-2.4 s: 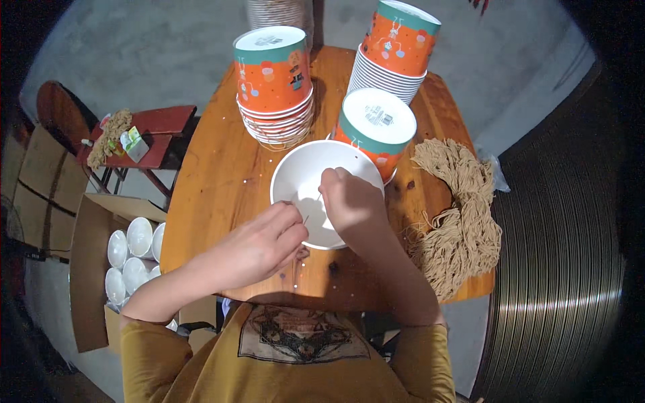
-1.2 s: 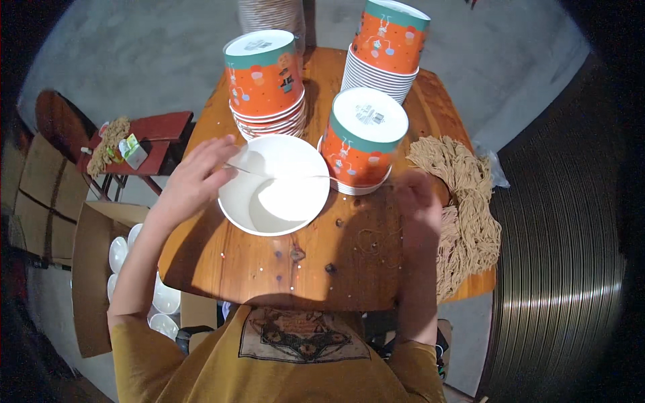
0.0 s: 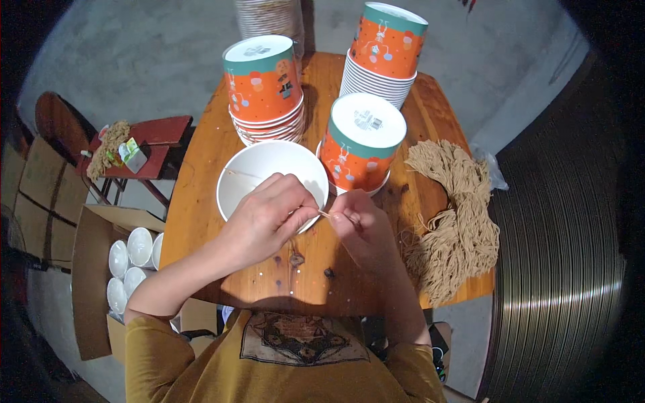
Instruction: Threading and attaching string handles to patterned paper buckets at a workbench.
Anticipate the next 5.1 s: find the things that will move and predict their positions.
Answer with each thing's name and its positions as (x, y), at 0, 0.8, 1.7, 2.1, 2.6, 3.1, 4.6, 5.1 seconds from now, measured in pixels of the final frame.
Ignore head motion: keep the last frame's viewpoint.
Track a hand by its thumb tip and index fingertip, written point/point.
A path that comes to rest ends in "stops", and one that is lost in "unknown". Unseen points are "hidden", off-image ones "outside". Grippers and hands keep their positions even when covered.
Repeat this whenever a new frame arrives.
orange patterned paper bucket: (270, 181) (269, 182) (256, 184) (257, 184) (261, 185) (260, 187) (272, 186) (273, 186)
piece of tan string: (321, 213) (325, 206) (266, 174) (268, 175) (308, 195) (312, 178) (290, 176) (292, 178)
left hand: (313, 216)/(306, 209) (312, 227)/(306, 205) (268, 221)/(289, 186) (271, 221)/(292, 188) (296, 217)/(300, 210) (291, 197)/(288, 198) (319, 214)/(321, 212) (318, 209)/(322, 208)
right hand: (333, 214)/(334, 209) (343, 216)/(344, 211) (307, 206)/(311, 204) (306, 207)/(309, 203) (309, 221)/(313, 213) (322, 220)/(326, 218) (328, 194)/(333, 189) (328, 224)/(336, 213)

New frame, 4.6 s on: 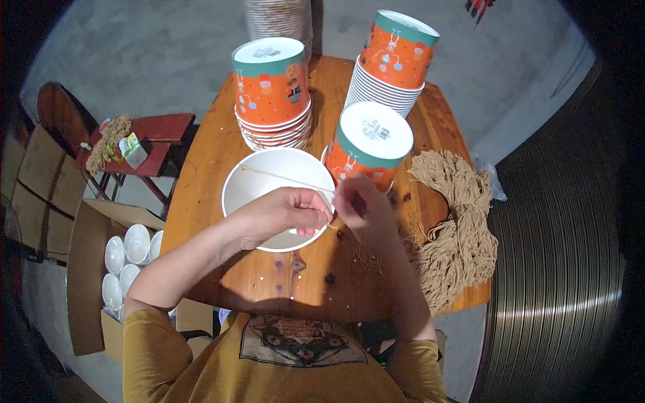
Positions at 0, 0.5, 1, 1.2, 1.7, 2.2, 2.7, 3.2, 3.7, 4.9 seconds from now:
piece of tan string: (297, 182) (299, 184) (282, 181) (277, 180) (331, 217) (334, 218) (332, 219) (333, 215) (328, 204) (329, 213)
left hand: (325, 222)/(327, 220) (324, 217)/(328, 216) (325, 217)/(327, 215) (323, 216)/(327, 212) (320, 224)/(327, 205) (319, 226)/(325, 211) (316, 222)/(315, 217) (324, 223)/(324, 205) (323, 219)/(326, 196) (319, 218)/(319, 207)
right hand: (334, 202)/(339, 197) (333, 231)/(341, 222) (323, 233)/(329, 225) (325, 230)/(327, 222) (331, 224)/(336, 218) (330, 224)/(338, 218) (331, 224)/(335, 222) (331, 223)/(337, 221) (335, 219)/(339, 217) (342, 216)/(340, 214)

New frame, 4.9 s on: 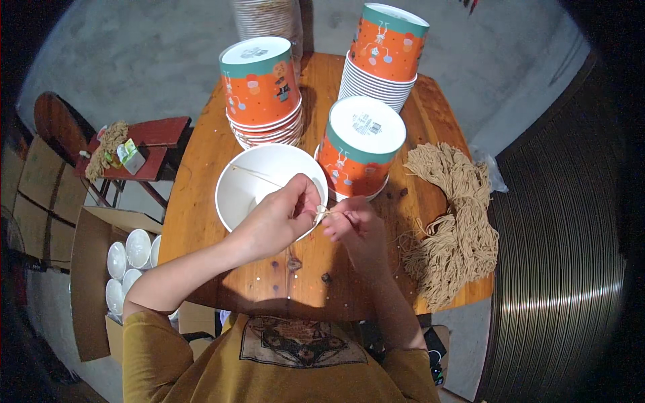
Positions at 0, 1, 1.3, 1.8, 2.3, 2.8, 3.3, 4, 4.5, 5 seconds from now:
orange patterned paper bucket: (271, 187) (268, 188) (290, 198) (297, 193) (293, 191) (231, 237) (218, 37) (260, 74) stops
piece of tan string: (321, 212) (301, 189) (310, 218) (310, 172) (308, 171) (249, 207) hidden hidden hidden hidden
orange patterned paper bucket: (361, 145) (361, 145) (361, 145) (361, 145) (361, 145) (361, 145) (361, 145) (361, 145) (359, 140) (374, 135)
short stack of orange paper buckets: (375, 195) (375, 195) (375, 195) (375, 195) (375, 195) (375, 195) (375, 195) (375, 195) (341, 191) (347, 187)
left hand: (311, 217)/(311, 205) (298, 232)/(293, 218) (280, 258)/(275, 246) (285, 227)/(277, 227) (267, 242)/(272, 234) (199, 202)/(205, 194) (175, 374)/(165, 361) outside (323, 180)/(312, 166) (322, 169)/(328, 164)
right hand: (334, 214)/(332, 212) (334, 231)/(334, 225) (328, 217)/(320, 213) (305, 206)/(305, 204) (321, 194)/(315, 189) (294, 235)/(292, 235) (277, 61)/(275, 69) (305, 164)/(313, 140) (378, 130)/(379, 126) (406, 127)/(409, 123)

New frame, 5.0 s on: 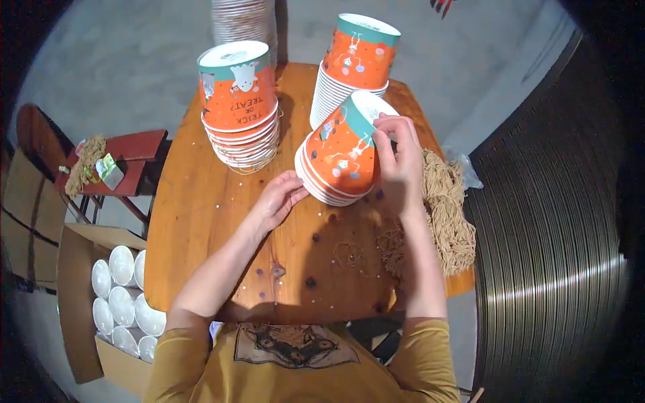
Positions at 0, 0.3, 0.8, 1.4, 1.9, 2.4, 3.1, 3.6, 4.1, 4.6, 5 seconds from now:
orange patterned paper bucket: (349, 143) (366, 133) (380, 140) (385, 152) stops
short stack of orange paper buckets: (324, 193) (318, 176) (287, 189) (310, 184) (300, 183) (296, 176) stops
orange patterned paper bucket: hidden hidden (223, 192) (254, 176) (246, 177) (185, 204) (215, 243) stops
piece of tan string: (349, 256) (349, 256) (349, 256) (349, 256) hidden hidden (357, 256) (344, 239) (353, 248) (335, 244) (348, 238)
left hand: (299, 178)/(304, 172) (292, 175)/(300, 159) (228, 191)/(230, 185) (246, 189)/(247, 171) (237, 189)/(240, 155) (142, 241)/(141, 211) (223, 310)/(239, 293) (297, 301)/(311, 282) (323, 238)/(327, 239) (323, 243)/(321, 240) (314, 250)/(312, 249)
right hand: (379, 133)/(381, 130) (416, 130)/(416, 129) (429, 156)/(422, 151) (392, 191)/(381, 185) (309, 224)/(328, 177) (297, 214)/(309, 167) (353, 255)/(356, 250) (350, 237)/(352, 236) (357, 231)/(355, 229) (333, 250)/(337, 248) (369, 230)/(369, 228)

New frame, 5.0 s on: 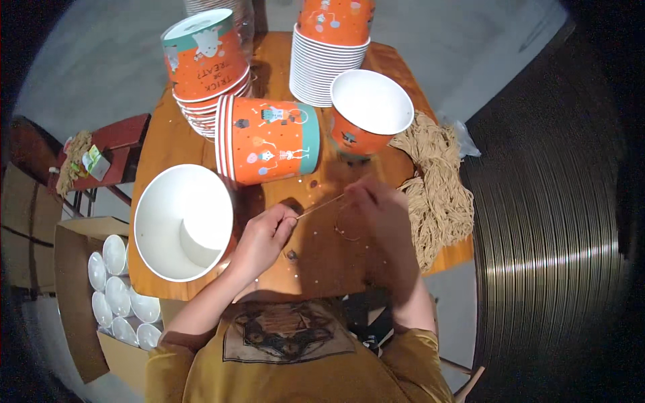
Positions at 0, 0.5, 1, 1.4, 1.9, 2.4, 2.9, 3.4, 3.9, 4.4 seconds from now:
orange patterned paper bucket: (185, 223) (185, 223) (183, 219) (168, 220) (171, 224) stops
piece of tan string: (324, 204) (320, 215) (269, 218) (225, 221) (174, 220) (182, 223) (185, 232) (182, 239) (186, 225) (180, 229)
left hand: (292, 220)/(290, 219) (286, 255)/(288, 245) (240, 240)/(224, 219) (163, 235)/(165, 216) (164, 249)/(171, 214) (172, 249)/(176, 213) (180, 243)/(178, 207) (185, 245)/(180, 236) (180, 243)/(166, 223) (183, 247)/(175, 219)
right hand: (351, 195)/(351, 192) (345, 200)/(342, 189) (287, 232)/(286, 240) (241, 221)/(244, 223) (191, 219)/(197, 218) (197, 228)/(203, 223) (203, 222)/(207, 236) (198, 236)/(199, 239) (202, 221)/(202, 217) (197, 228)/(199, 222)

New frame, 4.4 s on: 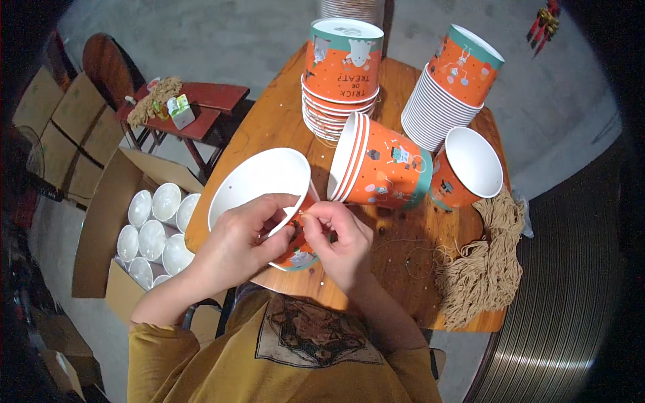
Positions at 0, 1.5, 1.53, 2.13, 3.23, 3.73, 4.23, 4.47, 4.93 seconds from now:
orange patterned paper bucket: (266, 206) (281, 217) stops
piece of tan string: (302, 215) (333, 214) (334, 215) (351, 219) (338, 230) (353, 227) (354, 232) (352, 236) (342, 227)
left hand: (289, 231)/(291, 202) (333, 223)/(339, 204) (335, 224)/(340, 208) (345, 230)/(344, 232) (340, 225)/(344, 222) (341, 229)/(348, 207) (335, 226)/(336, 219) (332, 229)/(332, 222) (334, 231)/(339, 218)
right hand: (307, 219)/(312, 214) (330, 217)/(333, 212) (331, 218)/(333, 212) (361, 207)/(357, 198) (341, 239)/(340, 233) (346, 229)/(354, 220) (347, 233)/(355, 229) (344, 238)/(353, 233) (343, 235)/(348, 233)

